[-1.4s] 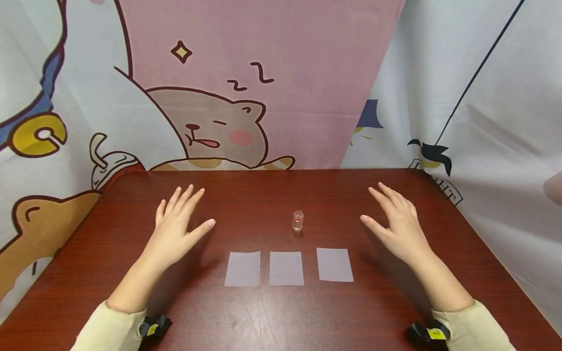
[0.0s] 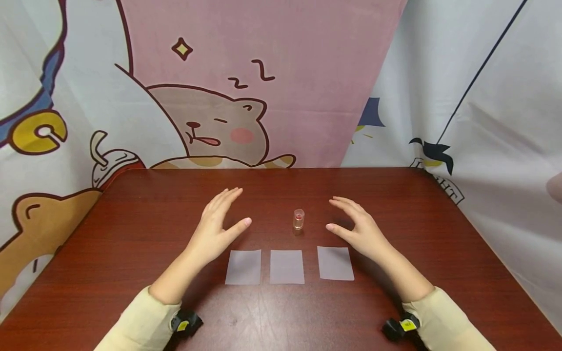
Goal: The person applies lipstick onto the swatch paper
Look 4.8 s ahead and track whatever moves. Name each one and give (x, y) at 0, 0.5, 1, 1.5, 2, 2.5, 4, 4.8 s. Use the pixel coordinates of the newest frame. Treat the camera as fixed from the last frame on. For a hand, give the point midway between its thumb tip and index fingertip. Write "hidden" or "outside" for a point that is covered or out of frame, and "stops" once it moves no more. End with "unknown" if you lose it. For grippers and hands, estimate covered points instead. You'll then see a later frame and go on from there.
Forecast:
clear plastic lipstick cap: (299, 215) (299, 215) (299, 215) (299, 215) (299, 215) (299, 215) (295, 212) (288, 227)
left hand: (252, 206) (268, 206) (283, 207) (294, 209) (299, 211) (301, 213) (295, 211) (290, 229)
right hand: (334, 214) (324, 215) (316, 218) (310, 221) (307, 224) (305, 226) (306, 225) (306, 237)

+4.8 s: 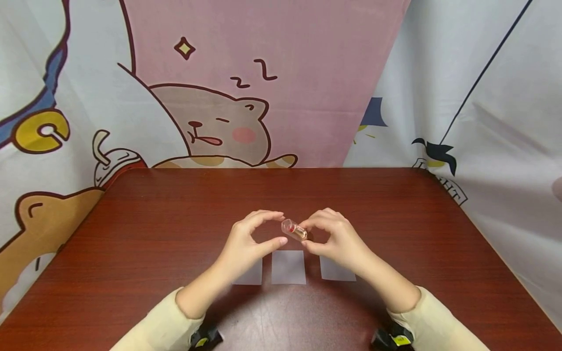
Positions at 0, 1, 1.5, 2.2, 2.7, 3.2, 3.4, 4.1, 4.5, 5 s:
red lipstick in gold tube: (299, 232) (302, 249) (303, 248) (306, 242) stops
clear plastic lipstick cap: (290, 227) (289, 245) (288, 244) (277, 230) (251, 211) (236, 204) (230, 202) (222, 204) (222, 210) (222, 215)
left hand: (291, 229) (296, 247) (294, 247) (276, 231) (251, 211) (236, 203) (232, 202) (225, 200) (226, 206) (227, 211)
right hand: (308, 238) (309, 253) (310, 253) (313, 249) stops

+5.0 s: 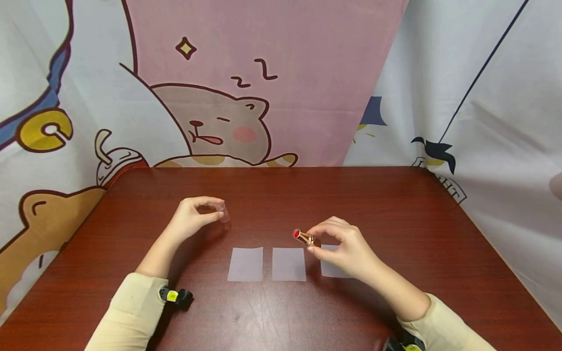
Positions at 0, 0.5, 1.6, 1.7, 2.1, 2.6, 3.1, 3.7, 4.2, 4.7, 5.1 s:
left hand: (228, 209) (229, 214) (230, 216) (230, 215) (231, 210) (241, 207) (255, 214) (277, 229) (289, 236) (298, 241) (301, 241)

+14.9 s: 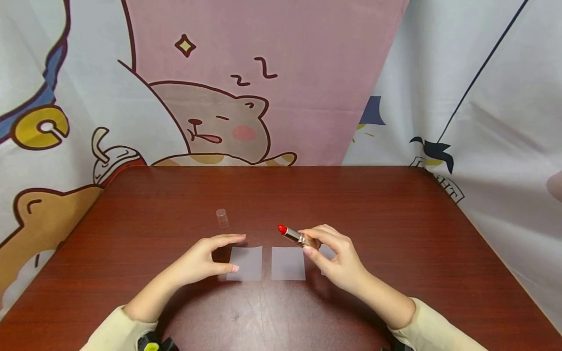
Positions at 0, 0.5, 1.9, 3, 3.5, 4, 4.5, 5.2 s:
red lipstick in gold tube: (298, 237) (291, 241) (269, 250) (259, 253) (259, 254) (258, 255) (259, 258) (262, 265)
right hand: (308, 243) (300, 246) (278, 252) (267, 256) (267, 257) (267, 259) (269, 261) (271, 268)

